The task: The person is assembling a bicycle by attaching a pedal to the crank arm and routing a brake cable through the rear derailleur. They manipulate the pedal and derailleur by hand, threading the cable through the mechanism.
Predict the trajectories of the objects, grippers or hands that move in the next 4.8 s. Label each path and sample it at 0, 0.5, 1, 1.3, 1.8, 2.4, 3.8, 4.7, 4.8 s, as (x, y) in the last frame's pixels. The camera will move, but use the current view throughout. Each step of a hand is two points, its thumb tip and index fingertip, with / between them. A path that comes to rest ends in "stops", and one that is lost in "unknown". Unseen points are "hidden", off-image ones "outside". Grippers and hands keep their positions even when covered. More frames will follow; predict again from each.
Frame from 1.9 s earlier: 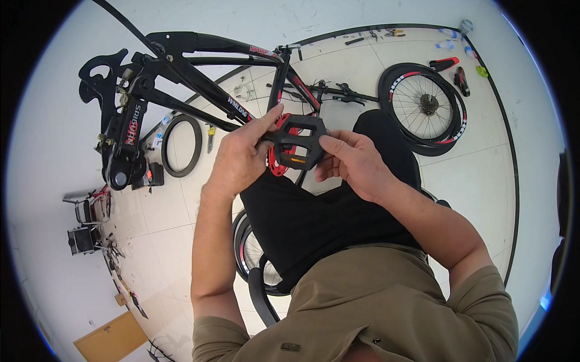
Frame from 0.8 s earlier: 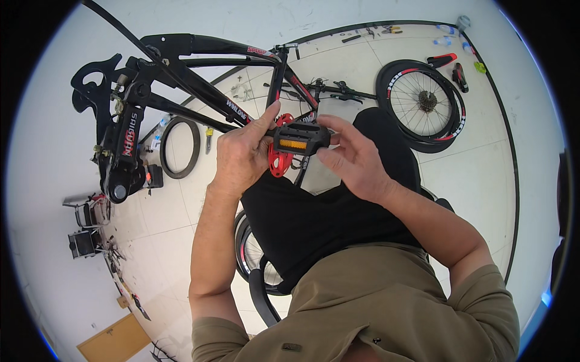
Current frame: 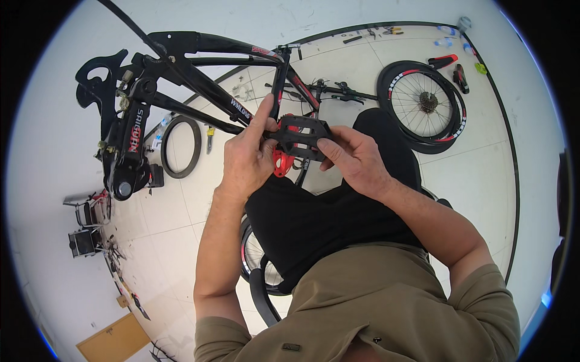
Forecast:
black bicycle pedal: (303, 138) (307, 139) (306, 141) (308, 139) (307, 142) (305, 140) (309, 138) (301, 147) (301, 153)
black rear derailleur: (125, 127) (125, 127) (125, 127) (125, 127) (125, 127) (125, 127) (125, 127) (140, 131) (141, 131)
left hand: (270, 141)/(269, 96) (271, 141)/(283, 102) (273, 139)/(279, 113) (276, 141)/(288, 111) (276, 143)/(286, 118) (266, 144)/(273, 109) (290, 155)/(272, 138) (185, 136)/(113, 126) (174, 134)/(123, 121)
right hand: (322, 142)/(317, 139) (328, 134)/(319, 144) (336, 125)/(319, 141) (339, 124)/(323, 139) (337, 141)/(326, 131) (328, 153)/(325, 128) (334, 138)/(326, 136) (332, 145)/(318, 146) (332, 151)/(317, 153)

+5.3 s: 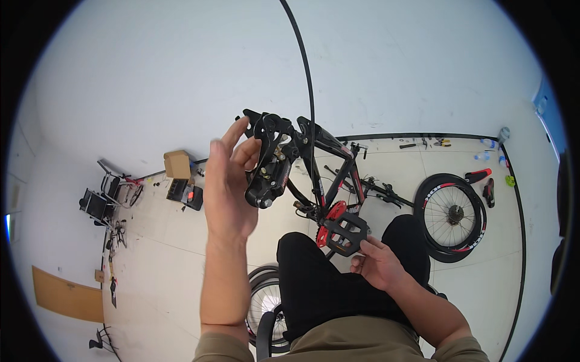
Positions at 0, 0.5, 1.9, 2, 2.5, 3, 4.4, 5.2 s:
black rear derailleur: (270, 165) (270, 168) (296, 176) (298, 178) (292, 178) (289, 179) (308, 176) (320, 169)
black bicycle frame: (326, 170) (326, 172) (303, 148) (301, 148) (297, 152) (279, 161) (275, 168) (272, 171)
left hand: (215, 143)/(254, 121) (268, 114)/(277, 118) (248, 188)/(250, 162) (247, 185)/(249, 160) (256, 149)/(242, 140) (221, 183)/(239, 201) (271, 218)/(277, 186) (307, 198)/(314, 183)
right hand: (365, 241)/(356, 236) (362, 241)/(353, 239) (304, 175)/(326, 114) (295, 168)/(315, 114) (281, 161)/(295, 108) (278, 158)/(289, 106) (279, 144)/(293, 104) (284, 139)/(288, 112)

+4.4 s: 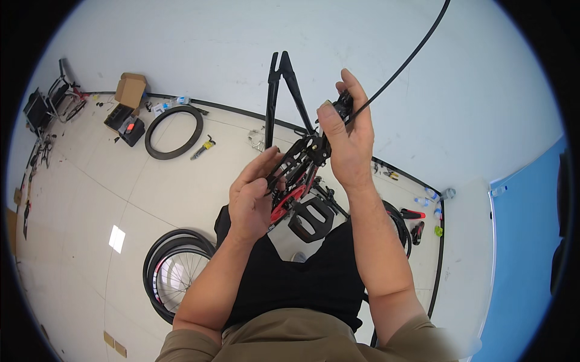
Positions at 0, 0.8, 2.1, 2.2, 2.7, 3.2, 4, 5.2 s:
black rear derailleur: (310, 151) (319, 149) (321, 151) (321, 151) (318, 147) (317, 150) (313, 148) (316, 137)
left hand: (259, 179)/(271, 147) (291, 172)/(302, 160) (292, 175)/(294, 168) (293, 175)/(295, 168) (267, 169)/(283, 150) (281, 178)/(298, 177) (273, 177)/(292, 173) (254, 165)/(277, 162)
right hand: (322, 106)/(343, 79) (332, 105)/(340, 83) (332, 106)/(340, 82) (334, 105)/(342, 82) (333, 107)/(342, 84) (331, 106)/(340, 82) (327, 103)/(338, 82) (323, 146)/(332, 132)

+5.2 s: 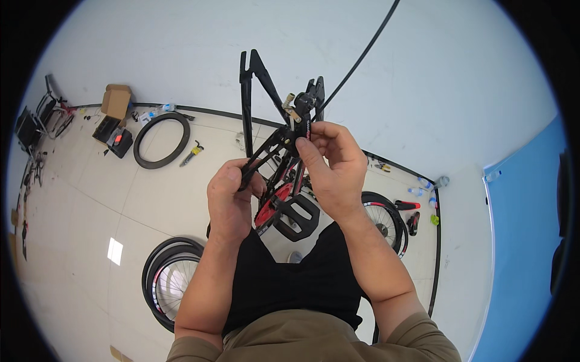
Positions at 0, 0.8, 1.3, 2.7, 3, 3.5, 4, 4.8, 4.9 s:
left hand: (230, 169)/(255, 163) (231, 164)/(259, 159) (231, 163)/(260, 161) (235, 159)/(254, 149) (238, 160)/(247, 140) (232, 159)/(241, 136) (242, 151)/(258, 143) (263, 93)/(268, 100) (267, 90)/(276, 96)
right hand: (299, 143)/(309, 128) (306, 135)/(301, 94) (313, 157)/(295, 104) (303, 155)/(298, 97) (312, 156)/(299, 101) (310, 148)/(311, 105) (306, 151)/(313, 109) (298, 150)/(305, 107) (299, 150)/(306, 107)

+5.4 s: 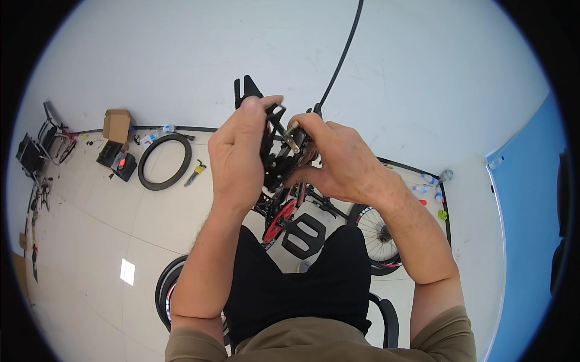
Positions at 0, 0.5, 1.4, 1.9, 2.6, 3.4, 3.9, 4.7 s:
black rear derailleur: (285, 154) (281, 153) (287, 160) (283, 165) (288, 163) (264, 139) (248, 136) (246, 167)
black bicycle frame: (285, 176) (285, 176) (285, 176) (285, 176) (285, 176) (289, 159) (292, 162) (285, 165)
left hand: (250, 101)/(276, 103) (261, 77)/(272, 80) (264, 147)/(259, 119) (237, 144)/(245, 141) (237, 215)/(241, 187) (244, 222)/(244, 213) (260, 59)/(265, 62) (167, 190)/(161, 138)
right hand: (294, 171)/(300, 133) (306, 149)/(304, 133) (300, 201)/(298, 137) (289, 190)/(301, 133) (302, 186)/(304, 117) (297, 135)/(305, 136) (297, 134)/(302, 121) (290, 136)/(295, 121)

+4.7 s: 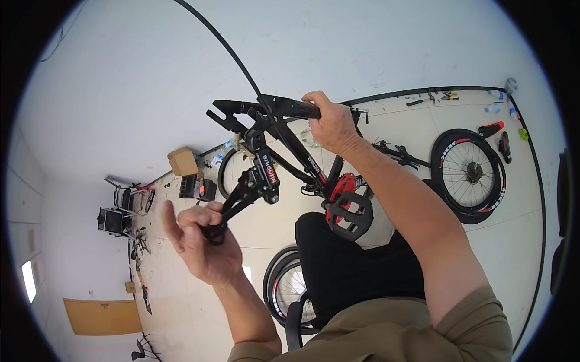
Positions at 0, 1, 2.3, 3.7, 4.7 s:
black rear derailleur: (259, 176) (282, 158) (229, 163) (263, 174) (274, 168)
black bicycle frame: (306, 152) (308, 151) (295, 154) (304, 152) (303, 154)
left hand: (187, 231)/(167, 198) (298, 195)/(310, 181) (176, 137)/(203, 130) (220, 237)/(221, 219) (287, 206)/(274, 180)
right hand: (312, 114)/(307, 99) (311, 111)/(309, 98) (306, 121)/(300, 114) (310, 115)/(302, 108) (311, 113)/(304, 104)

